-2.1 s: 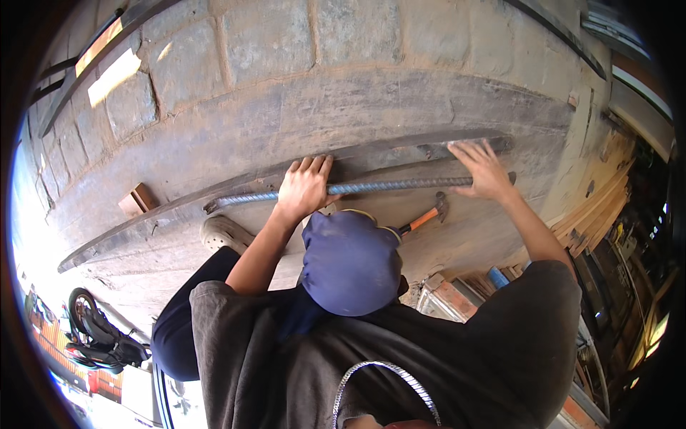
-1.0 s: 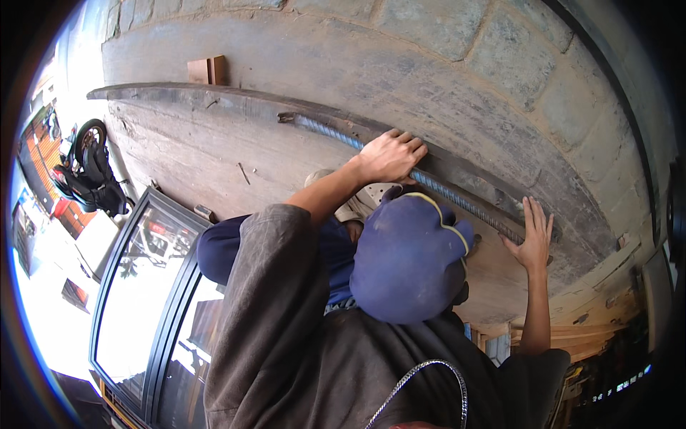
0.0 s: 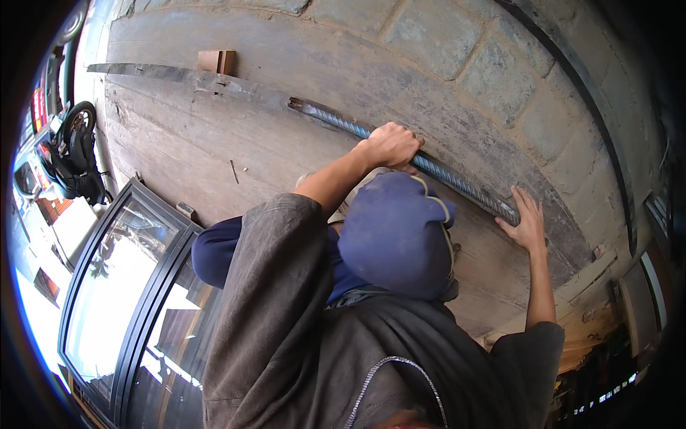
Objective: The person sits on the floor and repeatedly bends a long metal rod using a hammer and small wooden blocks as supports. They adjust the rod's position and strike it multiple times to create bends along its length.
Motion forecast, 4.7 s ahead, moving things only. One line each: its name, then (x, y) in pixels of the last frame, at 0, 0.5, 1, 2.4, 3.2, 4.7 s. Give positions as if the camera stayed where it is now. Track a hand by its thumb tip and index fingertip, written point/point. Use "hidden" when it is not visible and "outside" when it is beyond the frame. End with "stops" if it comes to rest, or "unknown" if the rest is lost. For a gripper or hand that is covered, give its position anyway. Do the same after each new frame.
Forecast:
blue rebar crowbar: (418, 161) (409, 169) (402, 171) (413, 173) (421, 177) (428, 184)
left hand: (412, 174)/(408, 146) (405, 170)/(405, 154) (406, 161)/(408, 151) (407, 164)/(406, 157) (468, 198)/(469, 178) (470, 197)/(470, 187)
right hand: (501, 221)/(515, 185) (493, 233)/(506, 200) (490, 244)/(500, 209) (490, 233)/(500, 209) (496, 226)/(506, 201) (495, 231)/(505, 212)

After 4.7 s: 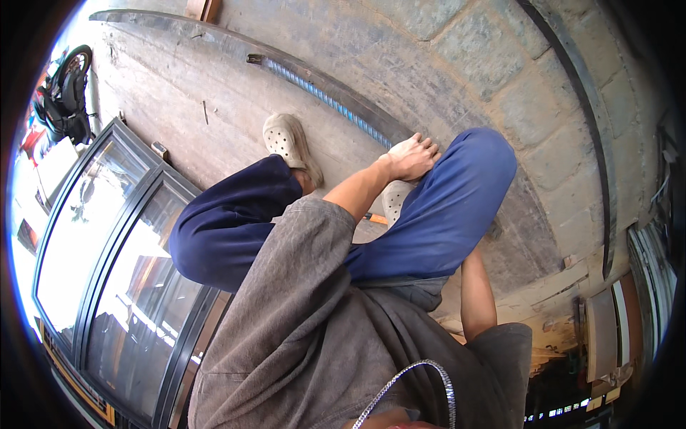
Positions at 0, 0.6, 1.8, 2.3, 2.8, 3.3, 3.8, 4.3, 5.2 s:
blue rebar crowbar: (386, 143) (384, 137) (379, 132) (385, 115) (404, 106) (400, 186) (489, 314) (507, 312) (517, 286)
left hand: (430, 164)/(432, 154) (428, 162)/(432, 152) (423, 179)/(434, 150) (428, 168)/(437, 152) (453, 171)/(444, 156) (460, 278)/(453, 248) (484, 321)/(484, 299) (503, 310)/(503, 302) (513, 301)/(516, 280)
right hand: (452, 205)/(467, 187) (453, 205)/(467, 189) (448, 194)/(462, 184) (446, 181)/(459, 179) (488, 218)/(502, 216) (472, 372)/(487, 387) outside (515, 419)/outside (536, 359)/(544, 368)

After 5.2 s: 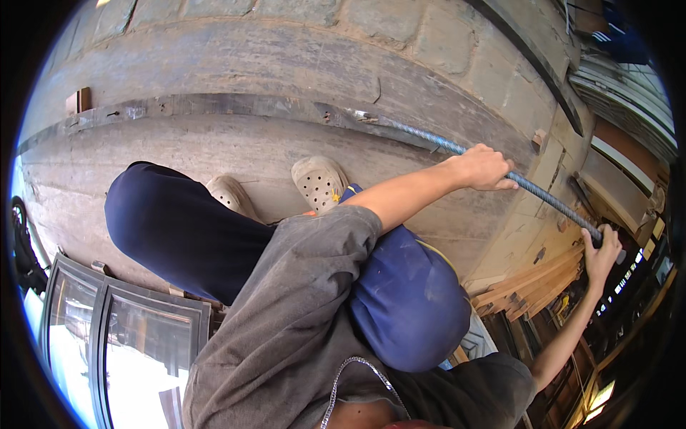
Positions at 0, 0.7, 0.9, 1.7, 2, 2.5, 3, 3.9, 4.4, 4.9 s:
blue rebar crowbar: (506, 175) (502, 158) (486, 166) (464, 173) (464, 170) (458, 163) (461, 169) (451, 167) (439, 173) (438, 166)
left hand: (515, 189)/(500, 169) (516, 175)/(493, 160) (503, 179)/(481, 167) (484, 186)/(470, 172) (484, 182)/(473, 152) (483, 175)/(466, 147) (453, 183)/(464, 161) (482, 191)/(481, 177) (483, 175)/(482, 167) (477, 174)/(480, 158)
right hand: (587, 231)/(602, 233) (598, 213)/(614, 214) (561, 211)/(574, 210) (530, 214)/(543, 215) (527, 212)/(540, 211) (522, 198)/(537, 196) (524, 195)/(531, 202) (515, 192)/(520, 197) (504, 188)/(508, 196) (501, 181)/(505, 189)

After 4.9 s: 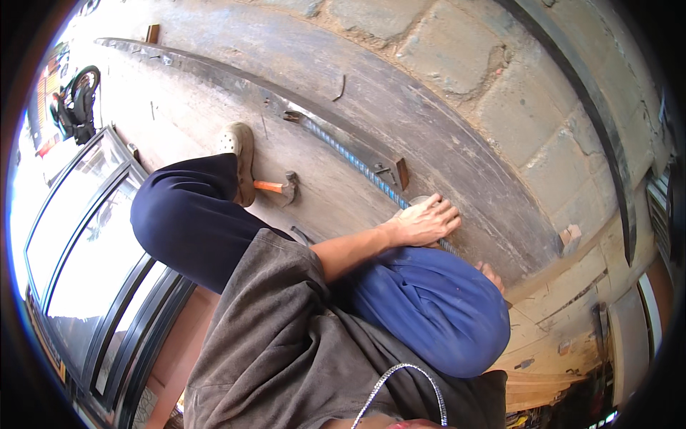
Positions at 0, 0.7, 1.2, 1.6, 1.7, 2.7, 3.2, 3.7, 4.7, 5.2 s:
blue rebar crowbar: (403, 203) (403, 185) (393, 187) (409, 169) (412, 165) (434, 166) (423, 178) (411, 175) (470, 259) (461, 276)
left hand: (440, 236)/(453, 219) (447, 216)/(458, 204) (440, 218)/(442, 210) (453, 210)/(452, 202) (452, 207)/(451, 200) (454, 219)/(454, 211) (448, 231)/(448, 217) (444, 233)/(423, 209) (495, 356)/(491, 311) (481, 374)/(484, 325)
right hand: (480, 263)/(482, 276) (471, 247)/(477, 251) (464, 253)/(470, 257) (479, 242)/(485, 243) (478, 244)/(484, 245) (483, 266)/(494, 272) (479, 265)/(491, 271) (477, 266)/(490, 272) (522, 414)/outside outside

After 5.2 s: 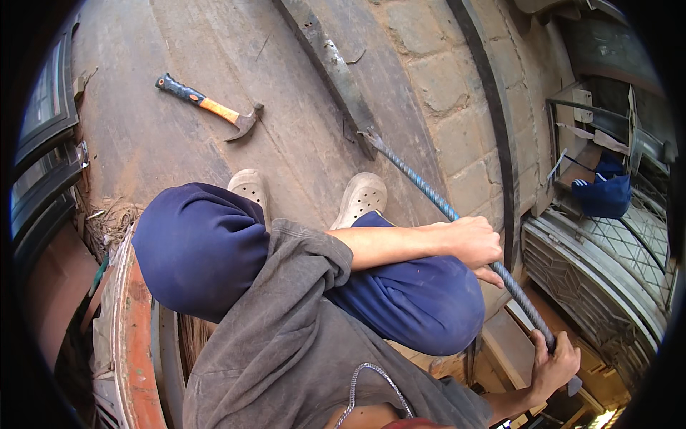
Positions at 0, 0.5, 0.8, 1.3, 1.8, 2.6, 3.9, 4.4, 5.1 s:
blue rebar crowbar: (454, 218) (431, 184) (431, 164) (434, 137) (391, 150) (382, 160) (441, 133) outside (306, 35)
left hand: (496, 289)/(477, 257) (480, 258)/(457, 225) (468, 231)/(445, 196) (472, 198)/(444, 161) (412, 209)/(399, 182) (394, 212)/(391, 194) (480, 213)/(465, 180) outside (337, 71)/(350, 37)
right hand: (538, 331)/(557, 350) (516, 294)/(534, 301) (512, 273)/(529, 285) (520, 253)/(536, 268) (425, 241)/(436, 250) (422, 243)/(430, 252) (532, 288)/(544, 298) (632, 170)/(631, 166) (406, 167)/(420, 176)

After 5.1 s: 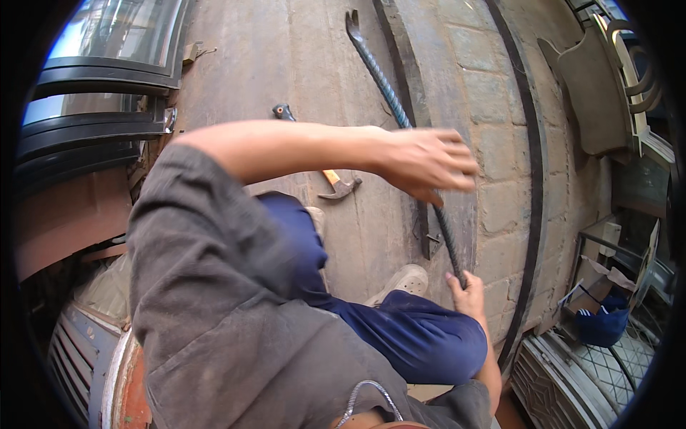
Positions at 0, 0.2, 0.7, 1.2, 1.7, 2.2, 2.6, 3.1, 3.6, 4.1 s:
blue rebar crowbar: (413, 139) (395, 143) (466, 257) (464, 278) (480, 247) stops
claw hammer with orange and black handle: (327, 174) (327, 174) (308, 158) (272, 169) (284, 171) stops
light brown wood block piece: (467, 343) (467, 343) (467, 343) (467, 343) (463, 343) (500, 275) (481, 213) (439, 139) (390, 128) (344, 127)
light brown wood block piece: hidden hidden hidden hidden hidden hidden hidden (423, 120) (270, 91) (258, 116)
left hand: (437, 199)/(456, 178) (326, 150)/(327, 129) (308, 170)/(310, 155) (276, 151)/(264, 149) (295, 120)/(288, 111) (469, 236)/(484, 207) (485, 206)/(473, 194) (416, 109)/(427, 120) (269, 89)/(276, 93) (261, 126)/(247, 115)
right hand: (449, 276)/(456, 286) (421, 271)/(428, 279) (421, 317)/(413, 324) (419, 315)/(413, 324) (453, 347)/(472, 346) (502, 294)/(502, 267) (503, 228)/(488, 210) (459, 124)/(448, 124) (393, 117)/(402, 126) (349, 132)/(350, 143)

